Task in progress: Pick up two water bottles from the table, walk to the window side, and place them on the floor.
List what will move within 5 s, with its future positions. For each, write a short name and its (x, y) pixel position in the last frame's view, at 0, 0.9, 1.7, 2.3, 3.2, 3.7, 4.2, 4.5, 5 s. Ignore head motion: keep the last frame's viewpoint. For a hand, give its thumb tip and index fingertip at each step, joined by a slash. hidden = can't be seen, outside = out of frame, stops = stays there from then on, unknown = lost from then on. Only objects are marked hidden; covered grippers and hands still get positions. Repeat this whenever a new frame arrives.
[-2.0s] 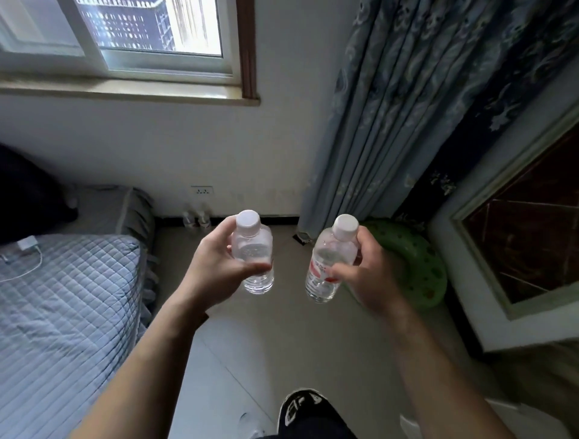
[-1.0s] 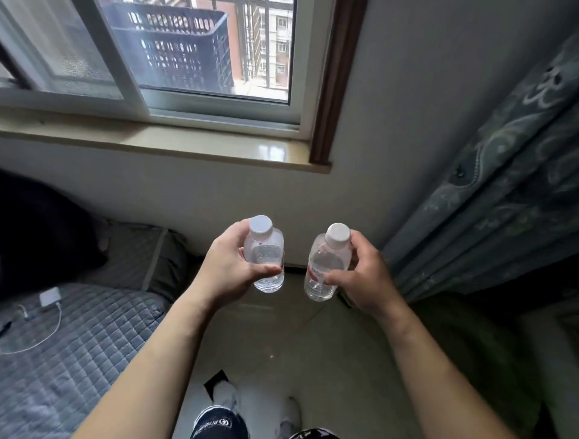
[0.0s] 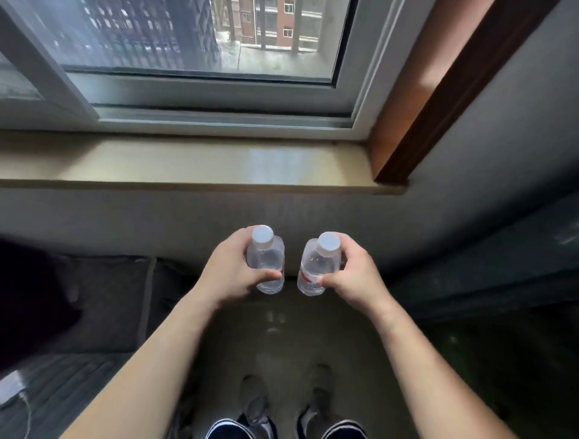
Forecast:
clear bottle with white cap and red label: (266, 260) (278, 283) (279, 287) (279, 288) stops
clear bottle with white cap and red label: (319, 263) (294, 277) (292, 285) (290, 288) stops
left hand: (282, 274)/(269, 230) (281, 285)/(277, 269) (280, 291)/(278, 279) (279, 293)/(277, 283) (280, 295)/(274, 278) (281, 287)/(277, 273) (280, 275)/(273, 262) (279, 260)/(275, 247) (292, 239)/(287, 215)
right hand: (317, 280)/(317, 241) (290, 279)/(294, 264) (289, 286)/(291, 277) (288, 288)/(290, 281) (285, 290)/(290, 278) (291, 288)/(296, 271) (303, 273)/(304, 265) (314, 262)/(313, 256) (355, 245)/(354, 222)

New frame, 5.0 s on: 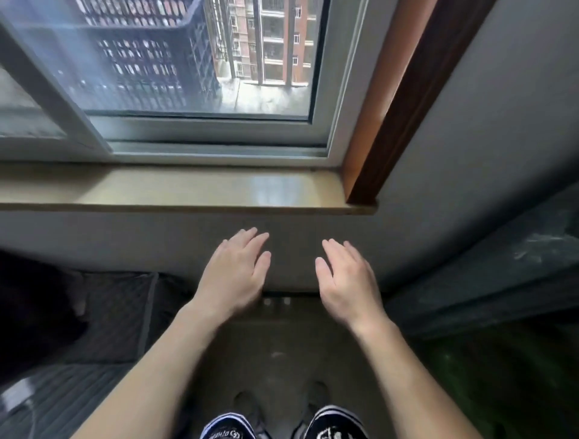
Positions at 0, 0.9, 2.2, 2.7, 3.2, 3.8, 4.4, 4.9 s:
left hand: (266, 252)/(265, 233) (322, 229)/(318, 197) outside unknown
right hand: (320, 258)/(324, 239) (418, 241)/(416, 212) outside unknown

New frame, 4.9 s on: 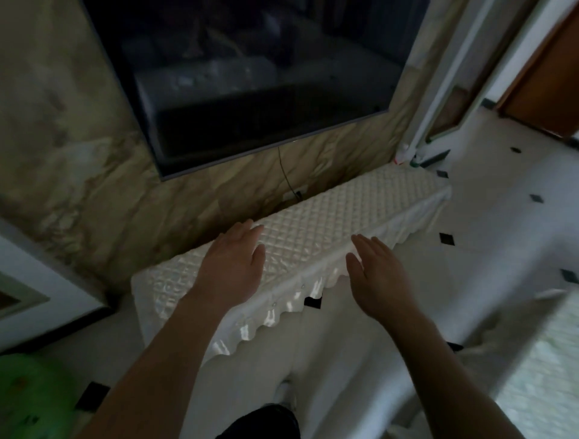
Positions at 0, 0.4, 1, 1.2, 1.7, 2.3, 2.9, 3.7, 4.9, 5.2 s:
left hand: (260, 243)/(260, 222) (314, 186)/(310, 173) (406, 154)/(395, 145) (424, 148)/(412, 140) (445, 123)/(435, 118) (465, 102)/(455, 99) (482, 95)/(469, 92) (446, 106)/(434, 103) (408, 155)/(397, 152) (407, 154)/(397, 150)
right hand: (351, 253)/(355, 236) (385, 200)/(387, 189) (460, 160)/(454, 152) (476, 153)/(469, 148) (487, 129)/(479, 127) (503, 108)/(496, 105) (507, 97)/(498, 95) (466, 105)/(458, 105) (423, 153)/(420, 148) (423, 151)/(421, 145)

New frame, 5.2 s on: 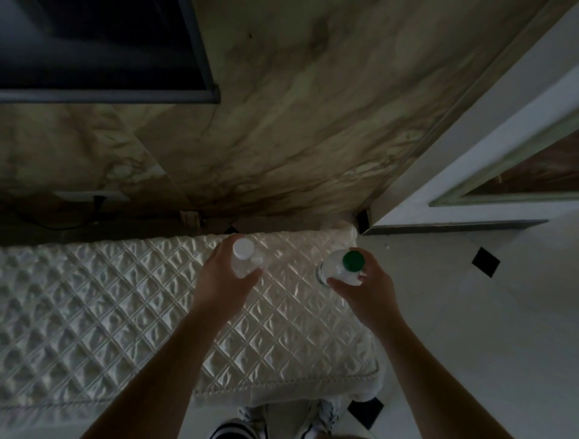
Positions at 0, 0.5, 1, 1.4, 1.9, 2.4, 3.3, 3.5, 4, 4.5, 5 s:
clear bottle with green cap and green label: (340, 268) (361, 261) (525, 203) hidden hidden hidden hidden hidden hidden hidden hidden
left hand: (264, 268)/(244, 240) (260, 271)/(239, 219) unknown
right hand: (327, 281)/(346, 253) (342, 279)/(368, 240) unknown

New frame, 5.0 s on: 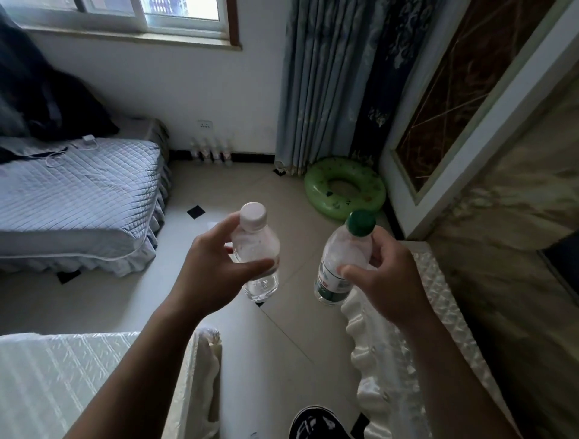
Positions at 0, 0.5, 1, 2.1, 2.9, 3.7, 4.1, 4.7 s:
clear bottle with white cap and red label: (256, 253) (242, 175) (229, 130) (211, 73) (212, 54) (229, 68) (236, 87) (241, 135)
clear bottle with green cap and green label: (345, 258) (306, 170) (283, 123) (246, 74) (240, 59) (248, 71) (253, 90) (254, 136)
left hand: (275, 262)/(260, 219) (258, 157)/(245, 133) (239, 104)/(229, 88) (214, 46)/(209, 37) (211, 33)/(210, 21) (229, 48)/(229, 39) (236, 70)/(236, 62) (241, 124)/(240, 118)
right hand: (341, 269)/(346, 244) (300, 157)/(302, 141) (276, 104)/(275, 92) (235, 52)/(237, 44) (228, 38)/(232, 31) (240, 51)/(243, 47) (245, 73)/(248, 69) (247, 127)/(250, 120)

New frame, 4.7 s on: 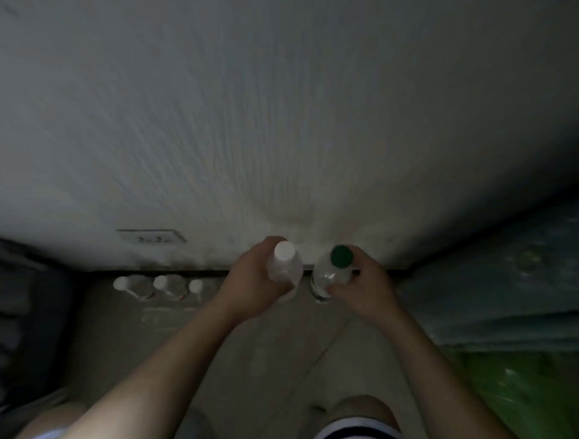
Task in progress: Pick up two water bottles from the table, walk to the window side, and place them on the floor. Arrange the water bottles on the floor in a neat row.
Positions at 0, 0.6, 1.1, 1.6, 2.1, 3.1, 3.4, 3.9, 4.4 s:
clear bottle with white cap and red label: (285, 270) (284, 285) (284, 287) (285, 288) (286, 294) stops
clear bottle with green cap and green label: (331, 273) (318, 287) (315, 290) (317, 292) (316, 300) stops
left hand: (296, 282)/(290, 245) (290, 297)/(286, 273) (289, 299)/(286, 279) (289, 303)/(285, 273) (288, 288)/(284, 261) (149, 289)/(154, 251) (106, 284)/(114, 252) (135, 287)/(137, 266) (132, 291)/(136, 277)
right hand: (323, 288)/(333, 249) (307, 297)/(313, 274) (306, 302)/(311, 279) (308, 306)/(315, 278) (305, 289)/(312, 261) (170, 292)/(173, 252) (127, 298)/(135, 263) (151, 284)/(152, 262) (159, 285)/(163, 278)

